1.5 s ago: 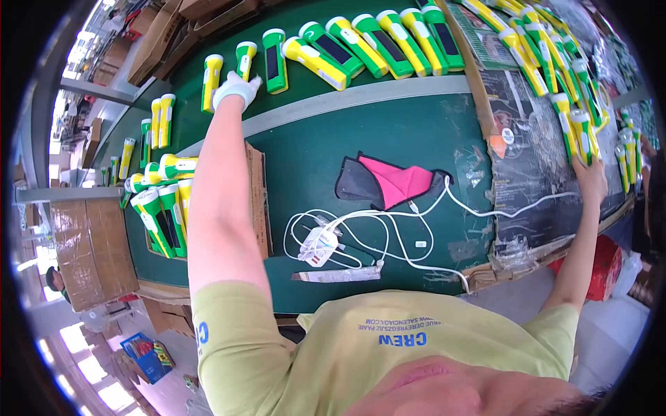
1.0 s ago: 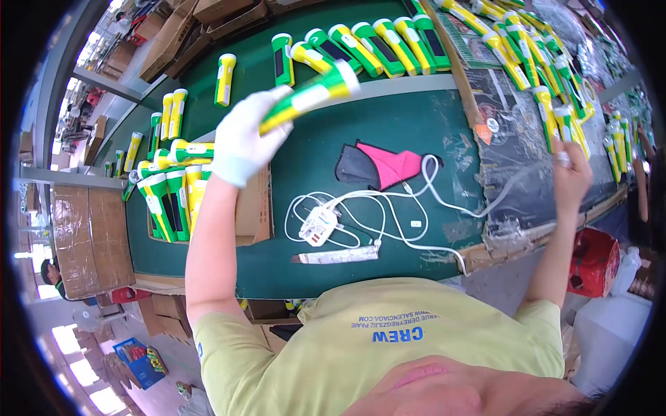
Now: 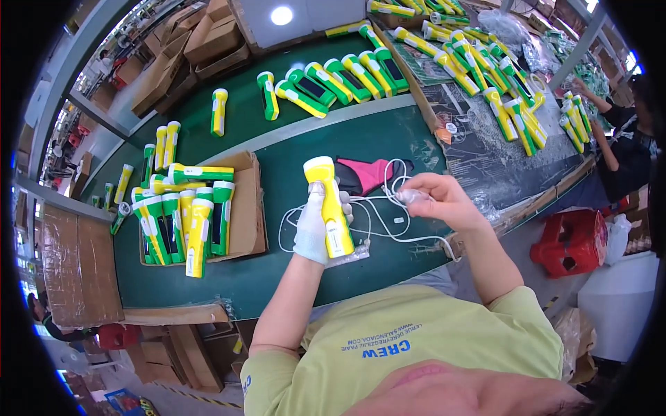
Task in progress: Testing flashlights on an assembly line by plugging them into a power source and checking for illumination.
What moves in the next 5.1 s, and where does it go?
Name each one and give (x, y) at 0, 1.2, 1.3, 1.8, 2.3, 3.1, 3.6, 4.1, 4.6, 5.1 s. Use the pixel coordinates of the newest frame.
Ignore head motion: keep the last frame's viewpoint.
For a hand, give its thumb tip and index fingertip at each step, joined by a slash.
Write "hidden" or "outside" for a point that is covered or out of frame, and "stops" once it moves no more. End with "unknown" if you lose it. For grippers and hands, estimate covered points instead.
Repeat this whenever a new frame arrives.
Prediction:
yellow and green flashlight: (329, 206) (333, 185) (332, 187) (348, 216) (347, 234) (339, 211) (519, 97) (518, 117) (520, 129) (520, 129)
yellow and green flashlight: (268, 96) (268, 96) (268, 96) (268, 96) (268, 96) (268, 96) (268, 96) (268, 96) (249, 92) (386, 201)
white charging cable: (395, 172) (402, 195) (401, 193) (393, 169) (396, 170) (400, 170) (430, 198) (450, 196) (419, 189) (406, 171)
left hand: (321, 182)/(339, 182) (317, 159)/(339, 161) (320, 162)/(336, 163) (341, 196)/(365, 193) (329, 204)/(356, 208) (360, 211)/(355, 195) (349, 195)/(337, 168) (282, 103)/(265, 103) (244, 93)/(243, 95) (342, 204)/(353, 197)
right hand: (409, 204)/(400, 186) (362, 273)/(356, 268) (364, 275)/(356, 270) (394, 200)/(385, 199) (371, 207)/(367, 203) (377, 239)/(383, 206) (507, 119)/(523, 113) (519, 125)/(523, 118) (460, 155)/(465, 147) (417, 193)/(403, 172)

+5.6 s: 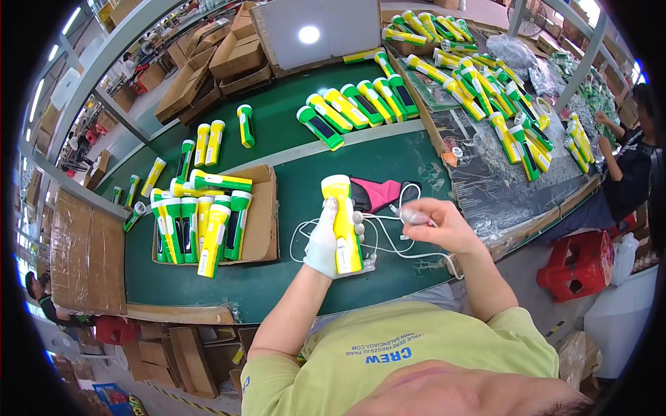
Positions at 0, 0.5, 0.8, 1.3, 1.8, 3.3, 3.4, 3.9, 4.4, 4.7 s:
yellow and green flashlight: (341, 223) (352, 226) (362, 212) (368, 212) (361, 233) (351, 213) (352, 214) (416, 167) (533, 134) (534, 143)
yellow and green flashlight: (246, 126) (246, 126) (246, 126) (246, 126) (246, 126) (246, 126) (246, 126) (246, 126) (271, 114) (269, 115)
white charging cable: (409, 190) (409, 192) (402, 194) (404, 201) (398, 240) (403, 198) (405, 197) (404, 198) (459, 223) (470, 231)
left hand: (333, 199)/(353, 205) (344, 205)/(356, 208) (367, 202)/(366, 193) (350, 190)/(375, 193) (341, 196)/(376, 202) (337, 203)/(354, 192) (340, 205)/(356, 193) (346, 208)/(362, 191) (291, 125)/(279, 119) (263, 114)/(262, 117)
right hand: (409, 230)/(405, 211) (378, 240)/(369, 234) (376, 257)/(371, 255) (375, 259)/(364, 256) (385, 211)/(381, 207) (360, 260)/(371, 234) (362, 260)/(374, 236) (441, 197)/(435, 186) (539, 151)/(548, 146) (540, 153)/(544, 154)

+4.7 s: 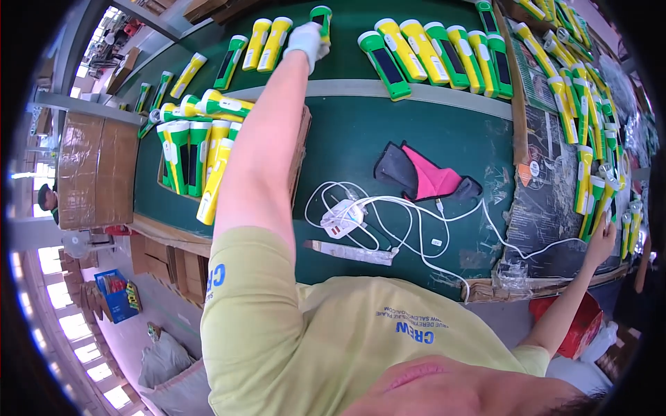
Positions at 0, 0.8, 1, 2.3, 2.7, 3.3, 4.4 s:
yellow and green flashlight: (605, 203) (604, 218) (604, 218) (604, 218) (604, 218) (604, 218) hidden
yellow and green flashlight: (319, 29) (440, 240) (373, 210) (399, 231) (396, 243) (399, 245) (586, 190)
yellow and green flashlight: (215, 182) (215, 182) (215, 182) (215, 182) (215, 182) (215, 182) (310, 226)
white charging cable: (502, 239) (449, 270) (463, 229) (428, 264) (423, 267) (473, 224) (478, 242)
left hand: (314, 26)/(312, 29) (429, 219)/(433, 198) (371, 166)/(393, 172) (383, 180)/(424, 186) (390, 202)/(417, 202) (397, 242)/(409, 199) (300, 202)/(341, 187)
right hand: (603, 214)/(605, 217) (446, 234)/(471, 195) (453, 256)/(455, 232) (442, 226)/(431, 218) (432, 227)/(431, 220) (421, 265)/(451, 229) (574, 205)/(582, 207)

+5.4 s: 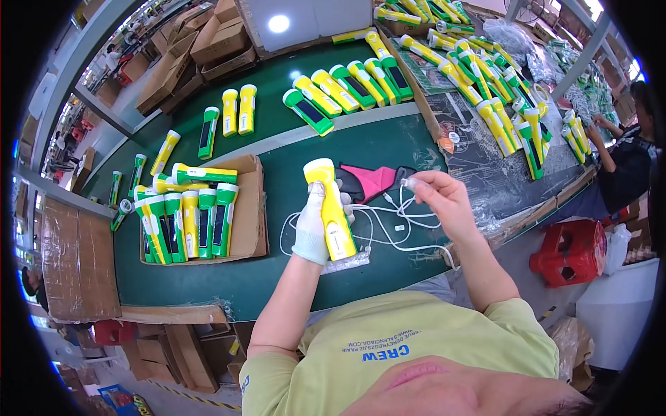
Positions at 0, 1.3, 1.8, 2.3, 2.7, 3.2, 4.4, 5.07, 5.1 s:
yellow and green flashlight: (330, 208) (351, 211) (358, 240) (354, 235) (361, 237) (402, 278) (495, 104) (500, 104) (500, 104)
yellow and green flashlight: (223, 219) (223, 219) (223, 219) (223, 219) (223, 219) (223, 219) (223, 210) (306, 199) (331, 188)
white charging cable: (408, 211) (404, 194) (409, 183) (406, 190) (411, 179) (414, 195) (431, 204) (409, 201) (410, 198)
left hand: (316, 182)/(338, 184) (362, 198)/(358, 189) (327, 203)/(374, 210) (349, 231)/(348, 208) (373, 235)/(363, 214) (418, 305)/(422, 261) (241, 206)/(220, 190) (282, 196)/(296, 182) (323, 206)/(320, 182)
right hand: (415, 187)/(407, 180) (381, 236)/(370, 236) (383, 220)/(378, 219) (387, 228)/(384, 225) (391, 233)/(388, 229) (407, 295)/(408, 247) (495, 122)/(511, 122) (438, 173)/(446, 172) (428, 177)/(430, 169)

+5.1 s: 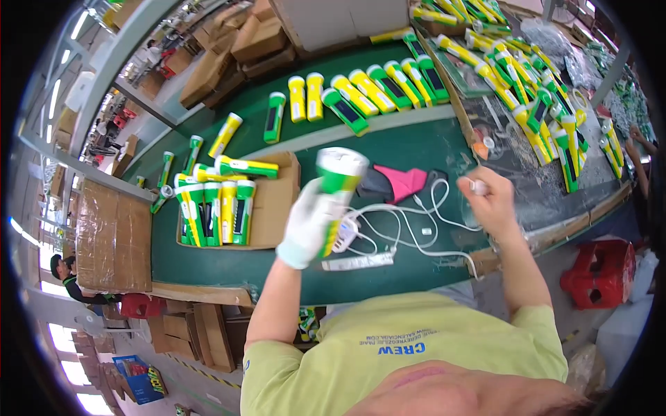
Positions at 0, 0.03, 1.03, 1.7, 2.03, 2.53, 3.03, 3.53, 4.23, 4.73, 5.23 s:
yellow and green flashlight: (334, 198) (359, 189) (360, 200) (376, 207) (365, 196) (374, 230) (371, 227) (364, 242) (533, 109) (559, 141) (563, 167)
yellow and green flashlight: (346, 111) (346, 111) (346, 111) (346, 111) (346, 111) (346, 111) (346, 111) (346, 111) (346, 111) (347, 111) (379, 159)
white charging cable: (437, 208) (437, 205) (433, 202) (436, 192) (435, 204) (436, 191) (437, 193) (426, 211) (459, 230) (466, 219) (445, 210)
left hand: (309, 194)/(325, 181) (348, 207)/(347, 182) (359, 180)/(376, 186) (380, 191)/(382, 185) (360, 176)/(372, 174) (342, 193)/(394, 193) (371, 224)/(385, 211) (308, 213)/(384, 205) (370, 158)/(362, 138) (343, 122)/(356, 107) (341, 158)/(352, 150)
right hand: (468, 182)/(477, 180) (456, 185)/(460, 177) (460, 185)/(442, 177) (400, 230)/(392, 224) (394, 285)/(384, 286) (411, 219)/(403, 216) (407, 223)/(402, 219) (430, 197)/(424, 192) (529, 140)/(543, 135) (565, 167)/(572, 169) (471, 163)/(470, 183)

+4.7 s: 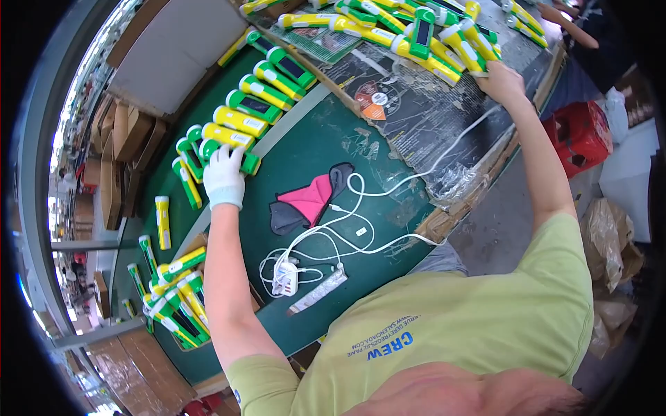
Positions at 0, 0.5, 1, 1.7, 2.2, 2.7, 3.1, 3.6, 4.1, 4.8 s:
yellow and green flashlight: (463, 49) (482, 78) stops
yellow and green flashlight: (231, 157) (270, 205) (302, 235) (291, 235) (289, 238) (288, 231) (298, 239) (316, 272) (302, 269) (375, 321)
white charging cable: (406, 181) (361, 216) (357, 240) (353, 236) (336, 208) (354, 220) (348, 210) (339, 216) (330, 209) (338, 275)
left hand: (235, 168)/(237, 148) (235, 230)/(244, 209) (296, 258)/(273, 235) (268, 222)/(283, 214) (287, 230)/(288, 216) (262, 216)/(285, 205) (287, 225)/(298, 216) (276, 258)/(319, 241) (310, 267)/(300, 246) (404, 311)/(393, 286)
right hand: (483, 73)/(492, 70) (358, 155)/(372, 172) (336, 236)/(315, 195) (345, 219)/(339, 216) (324, 254)/(313, 256) (349, 301)/(345, 300) (342, 283)/(332, 282) (325, 258)/(318, 255) (325, 258)/(320, 256) (365, 338)/(353, 307)

